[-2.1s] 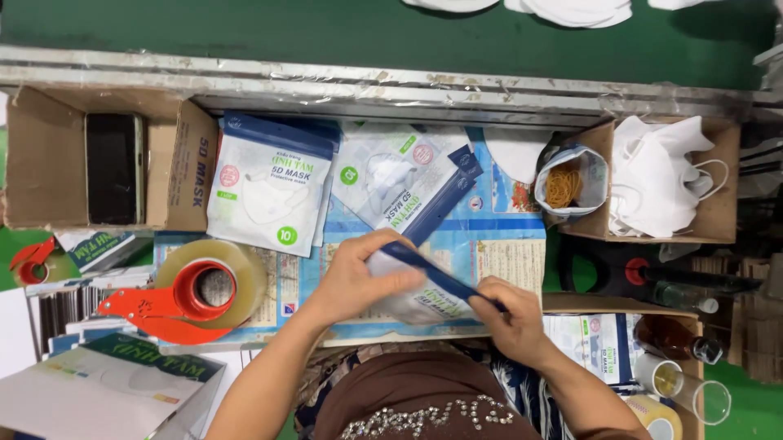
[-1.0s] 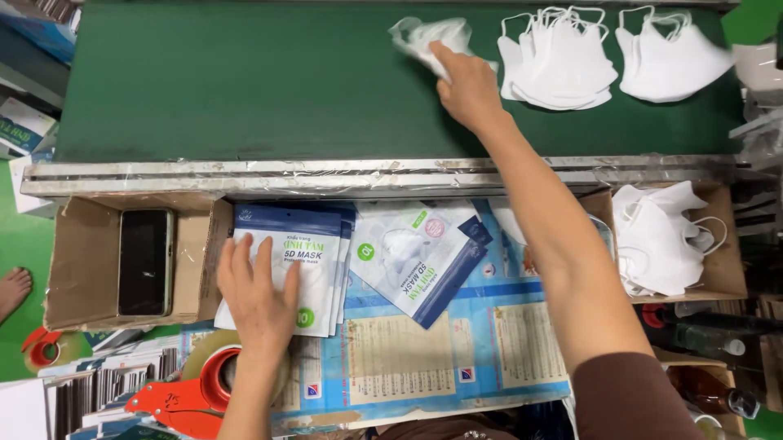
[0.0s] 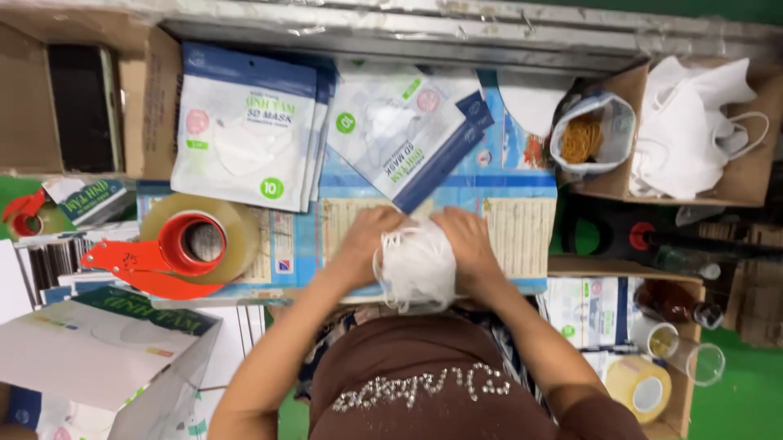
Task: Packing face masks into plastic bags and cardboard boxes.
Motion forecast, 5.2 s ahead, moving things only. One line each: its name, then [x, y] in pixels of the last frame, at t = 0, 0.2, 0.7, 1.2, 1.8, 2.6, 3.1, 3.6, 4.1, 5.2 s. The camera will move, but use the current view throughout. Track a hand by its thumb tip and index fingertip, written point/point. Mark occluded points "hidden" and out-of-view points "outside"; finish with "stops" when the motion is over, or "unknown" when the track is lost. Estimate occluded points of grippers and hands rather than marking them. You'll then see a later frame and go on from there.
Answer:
stack of white face masks: [416, 264] [427, 271] [521, 195] [517, 203] [516, 210] [391, 256] [378, 266] hidden hidden hidden
white and blue mask bag: [399, 134] [399, 134] [399, 134] [404, 136] [425, 150] [327, 274] [327, 292] [314, 301] [398, 276] [251, 152]
left hand: [410, 276]/[418, 246] [423, 282]/[429, 256] [416, 196]/[419, 187] [419, 176]/[422, 169] [459, 206]/[462, 195] [366, 212]/[362, 200] [356, 230]/[351, 221] [359, 255]/[353, 256] [390, 268]/[391, 253] [247, 133]/[198, 96]
right hand: [429, 263]/[434, 220] [432, 270]/[432, 241] [485, 215]/[477, 206] [478, 216]/[479, 199] [465, 219]/[468, 194] [438, 243]/[423, 233] [393, 279]/[393, 257] [377, 293]/[372, 286] [422, 261]/[417, 239] [403, 75]/[414, 26]

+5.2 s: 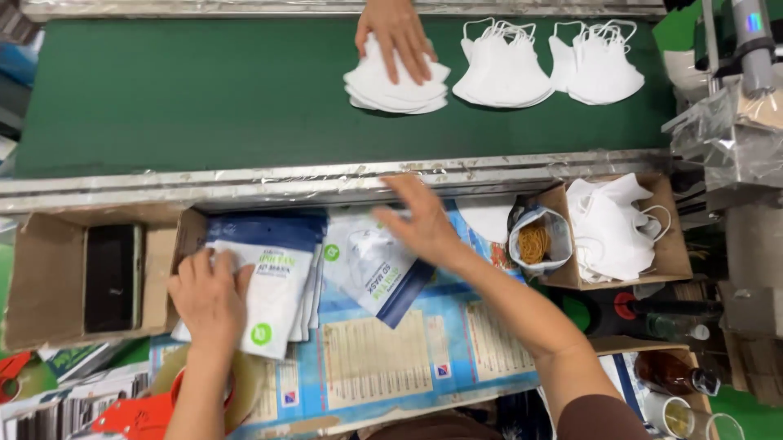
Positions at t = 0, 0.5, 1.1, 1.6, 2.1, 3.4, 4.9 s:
white and blue mask bag: [254, 284] [259, 268] [247, 278] stops
stack of white face masks: [502, 71] [520, 49] [419, 316] [417, 345] [434, 399] [474, 321] hidden
white and blue mask bag: [377, 266] [377, 266] [377, 266] [377, 266] [377, 266] [389, 317] [415, 371]
left hand: [251, 267]/[211, 243] [281, 266]/[265, 251] [416, 335]/[415, 309] [401, 402]/[408, 346] [407, 390]/[416, 370] [423, 348]/[416, 337] [419, 357]/[424, 344]
right hand: [380, 213]/[384, 179] [499, 85]/[515, 55] [437, 354]/[430, 297] [447, 371]/[439, 335] [433, 390]/[420, 353] [433, 356]/[428, 332] [429, 372]/[423, 352]

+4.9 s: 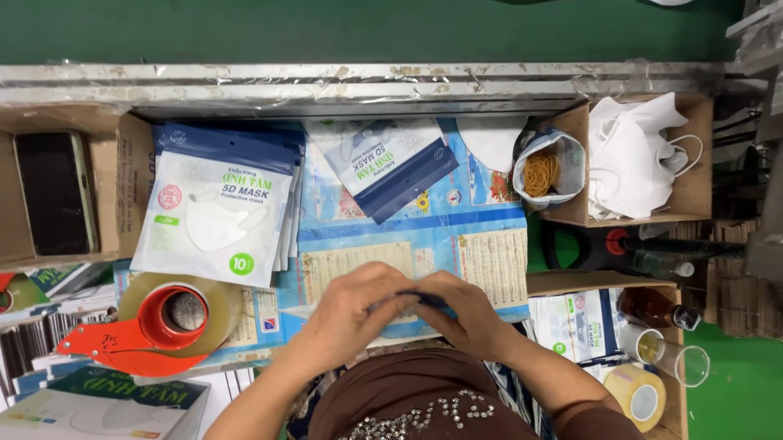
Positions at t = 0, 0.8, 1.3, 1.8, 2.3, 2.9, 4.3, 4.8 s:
white and blue mask bag: [401, 312] [373, 287] [177, 199] [91, 262] outside stops
white printed cardboard box: [108, 409] [108, 409] [108, 409] [108, 409] outside [191, 420] [191, 382] outside
red tape dispenser with clear tape: [168, 324] [168, 324] [168, 324] [168, 324] [168, 324] [168, 324] [153, 419] outside
left hand: [407, 298]/[413, 283] [349, 283]/[320, 245] [280, 260]/[191, 204] [253, 269]/[119, 227] outside [223, 439]/outside [125, 407]/[137, 419] outside
right hand: [418, 308]/[412, 289] [434, 274]/[427, 271] [258, 153]/[258, 147] [321, 271]/[316, 260] [311, 414]/[286, 409] [227, 393]/[222, 386] [210, 362]/[202, 347] [191, 381]/[188, 358]

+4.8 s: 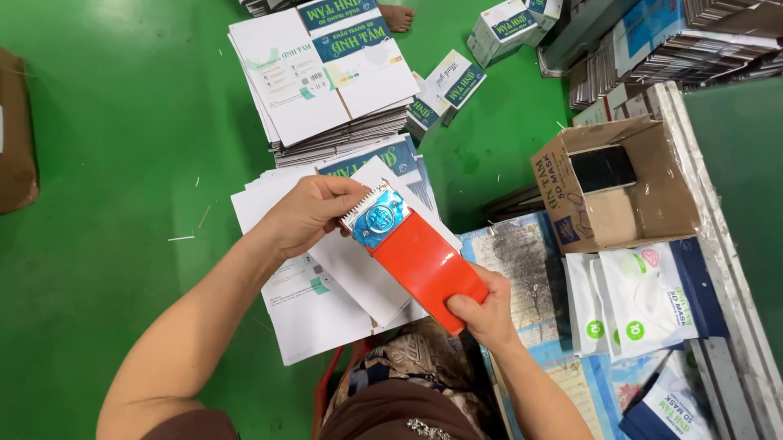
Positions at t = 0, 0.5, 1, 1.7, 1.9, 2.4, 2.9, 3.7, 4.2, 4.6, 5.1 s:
white printed cardboard box: [373, 242] [373, 242] [366, 245] [349, 240] [337, 207] hidden hidden [571, 61] stops
red tape dispenser with clear tape: [418, 259] [423, 256] [390, 238] [478, 305] [538, 292] [549, 287] [533, 273] stops
white printed cardboard box: [312, 281] [312, 281] [312, 281] [312, 281] [312, 281] [312, 281] [332, 265] [373, 264] [369, 263] [358, 282] [340, 274]
left hand: [361, 192]/[372, 204] [328, 153]/[330, 156] [347, 187]/[342, 184] [311, 217]/[305, 218] [276, 190]/[289, 201] [436, 144]/[429, 123] [296, 220]/[269, 187] [360, 300]/[367, 274] [267, 228]/[259, 174] [358, 369]/[355, 264] [303, 232]/[302, 211]
right hand: [452, 298]/[441, 273] [436, 276]/[439, 234] [392, 233]/[404, 214] [430, 344]/[455, 296] [466, 332]/[499, 291] [474, 335]/[498, 290] [398, 359]/[414, 315] [430, 250]/[467, 185] [473, 279]/[480, 199] [445, 244]/[433, 196] [354, 278]/[355, 240]

